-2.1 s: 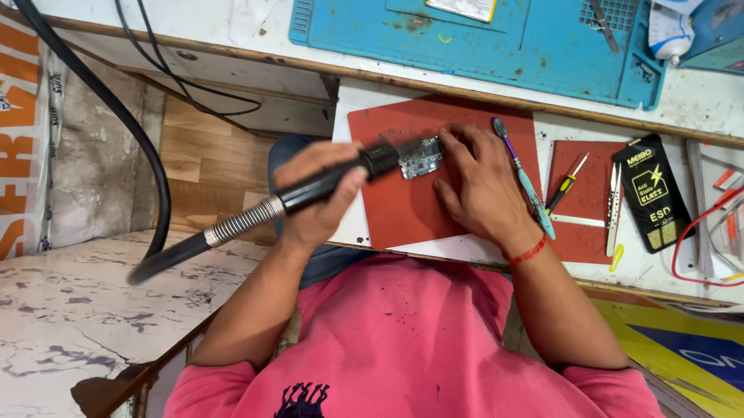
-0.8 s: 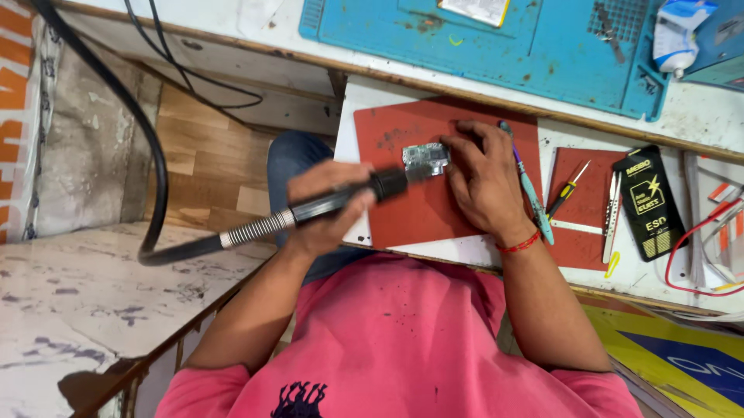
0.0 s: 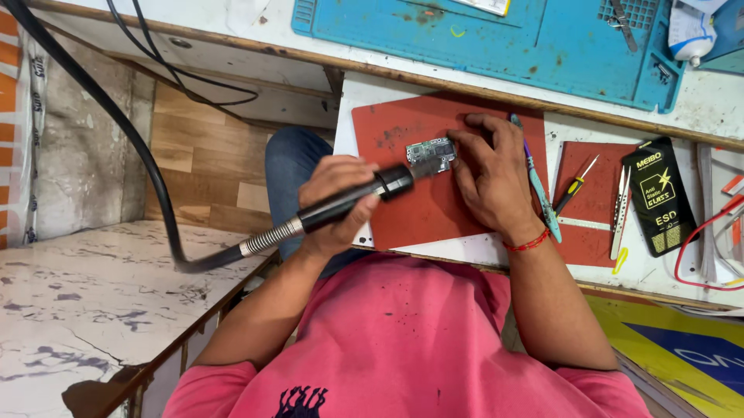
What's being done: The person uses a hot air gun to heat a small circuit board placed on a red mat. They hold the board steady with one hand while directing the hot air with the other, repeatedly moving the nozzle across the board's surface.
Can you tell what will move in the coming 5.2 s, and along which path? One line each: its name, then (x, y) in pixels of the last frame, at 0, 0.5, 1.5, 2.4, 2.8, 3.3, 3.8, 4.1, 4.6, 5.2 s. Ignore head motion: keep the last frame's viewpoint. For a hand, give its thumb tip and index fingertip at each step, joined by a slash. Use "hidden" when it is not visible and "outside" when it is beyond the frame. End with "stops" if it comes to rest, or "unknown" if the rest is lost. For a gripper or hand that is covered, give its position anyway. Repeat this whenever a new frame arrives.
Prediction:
black hot air gun: (346, 203) (348, 200) (330, 192) (330, 189) (333, 196) (327, 193) (326, 198) (348, 205) (344, 201) (349, 197)
left hand: (377, 197)/(370, 175) (378, 196)/(371, 177) (359, 176)/(351, 164) (357, 179)/(347, 165) (366, 184)/(356, 172) (351, 181)/(344, 169) (362, 185)/(357, 171) (372, 194)/(365, 176) (369, 188)/(361, 172) (373, 186)/(367, 169)

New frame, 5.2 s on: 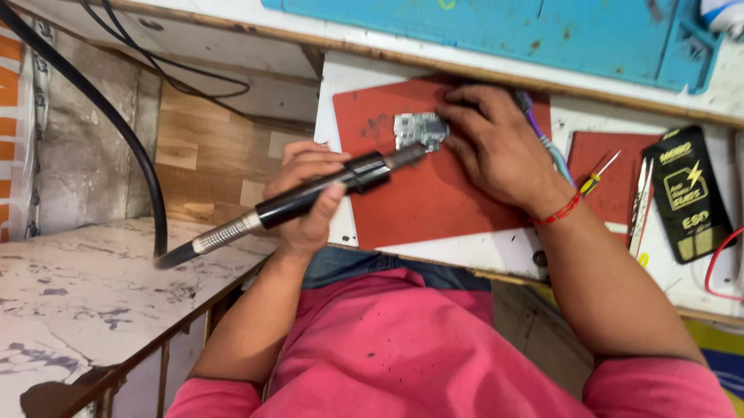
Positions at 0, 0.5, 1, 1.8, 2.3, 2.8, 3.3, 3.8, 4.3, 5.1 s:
black hot air gun: (314, 193) (311, 190) (315, 210) (291, 180) (303, 187) (314, 198) (315, 190) (299, 186) (291, 185) (311, 193)
small circuit board: (421, 131) (413, 133) (405, 137) (411, 135) (415, 145) stops
left hand: (342, 179)/(336, 160) (340, 181)/(338, 164) (347, 210)/(339, 191) (321, 166)/(313, 150) (335, 180)/(326, 160) (349, 198)/(339, 174) (350, 193)/(336, 164) (327, 175)/(322, 160) (318, 171)/(312, 152) (342, 183)/(331, 164)
right hand: (451, 141)/(442, 104) (449, 141)/(440, 110) (435, 148)/(425, 117) (441, 146)/(433, 109) (446, 147)/(437, 116) (442, 144)/(439, 120) (444, 145)/(435, 115) stops

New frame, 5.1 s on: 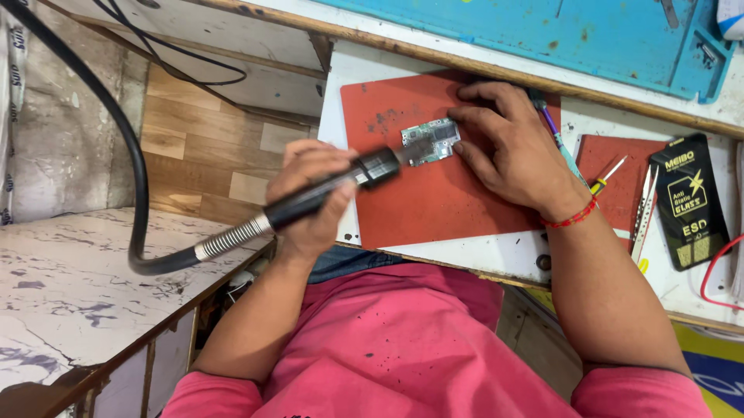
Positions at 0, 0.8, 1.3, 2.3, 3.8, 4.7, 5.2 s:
left hand: (354, 183)/(343, 164) (349, 171)/(338, 153) (355, 190)/(344, 166) (350, 188)/(344, 168) (364, 200)/(352, 176) (349, 184)/(337, 160) (359, 188)/(349, 165)

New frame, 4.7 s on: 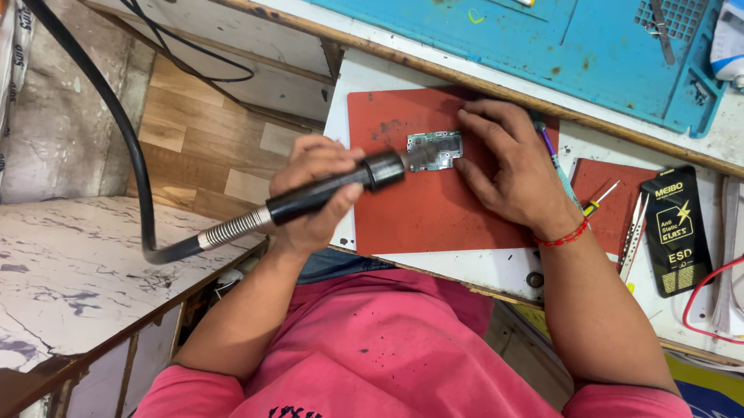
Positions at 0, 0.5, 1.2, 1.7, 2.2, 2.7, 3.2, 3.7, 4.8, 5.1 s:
black hot air gun: (323, 192) (334, 196) (331, 197) (328, 198) (326, 192) (316, 177) (321, 181) (321, 191) (322, 203) (307, 206)
left hand: (360, 188)/(350, 164) (370, 194)/(362, 171) (370, 197)/(359, 174) (366, 192)/(355, 170) (361, 185)/(353, 165) (348, 169)/(341, 152) (351, 168)/(344, 155) (354, 183)/(346, 167) (352, 194)/(348, 177) (341, 198)/(332, 182)
right hand: (460, 164)/(461, 115) (466, 161)/(459, 122) (469, 161)/(460, 125) stops

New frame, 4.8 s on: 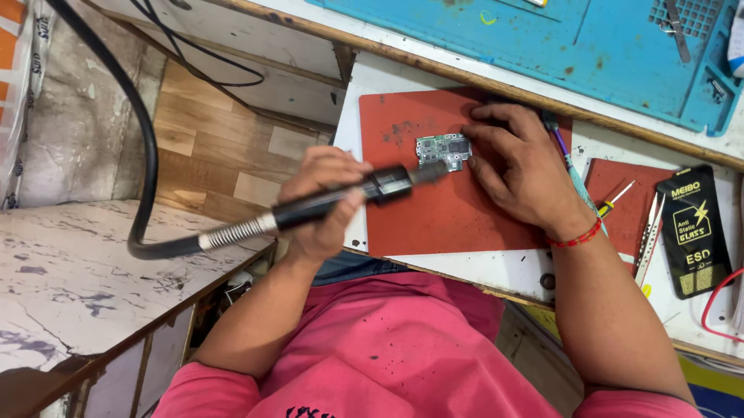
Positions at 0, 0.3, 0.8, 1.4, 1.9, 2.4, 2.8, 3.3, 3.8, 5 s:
black hot air gun: (331, 202) (317, 205) (331, 218) (328, 196) (336, 209) (342, 212) (335, 205) (340, 209) (341, 211) (348, 207)
left hand: (361, 193)/(357, 176) (349, 197)/(341, 181) (366, 217)/(357, 194) (361, 188)/(349, 170) (373, 208)/(363, 183) (382, 212)/(369, 187) (371, 206)/(361, 181) (377, 208)/(367, 186) (380, 209)/(369, 186) (384, 208)/(374, 186)

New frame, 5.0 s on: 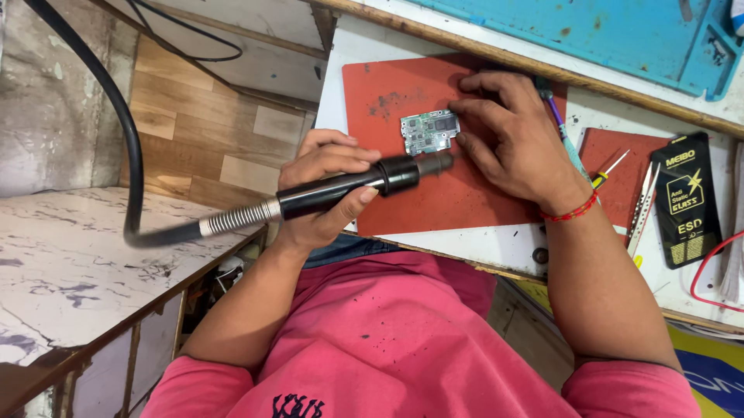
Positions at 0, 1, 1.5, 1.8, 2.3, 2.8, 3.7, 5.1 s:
black hot air gun: (335, 192) (308, 184) (314, 185) (325, 200) (329, 199) (317, 187) (299, 175) (308, 188)
small circuit board: (429, 131) (433, 123) (430, 126) (429, 126) (429, 128) (429, 128) (439, 119) (438, 129)
left hand: (374, 191)/(362, 168) (340, 170)/(330, 156) (355, 175)/(339, 154) (367, 197)/(353, 173) (368, 196)/(355, 173) (355, 174)/(340, 153) (324, 160)/(315, 148) (350, 185)/(346, 156)

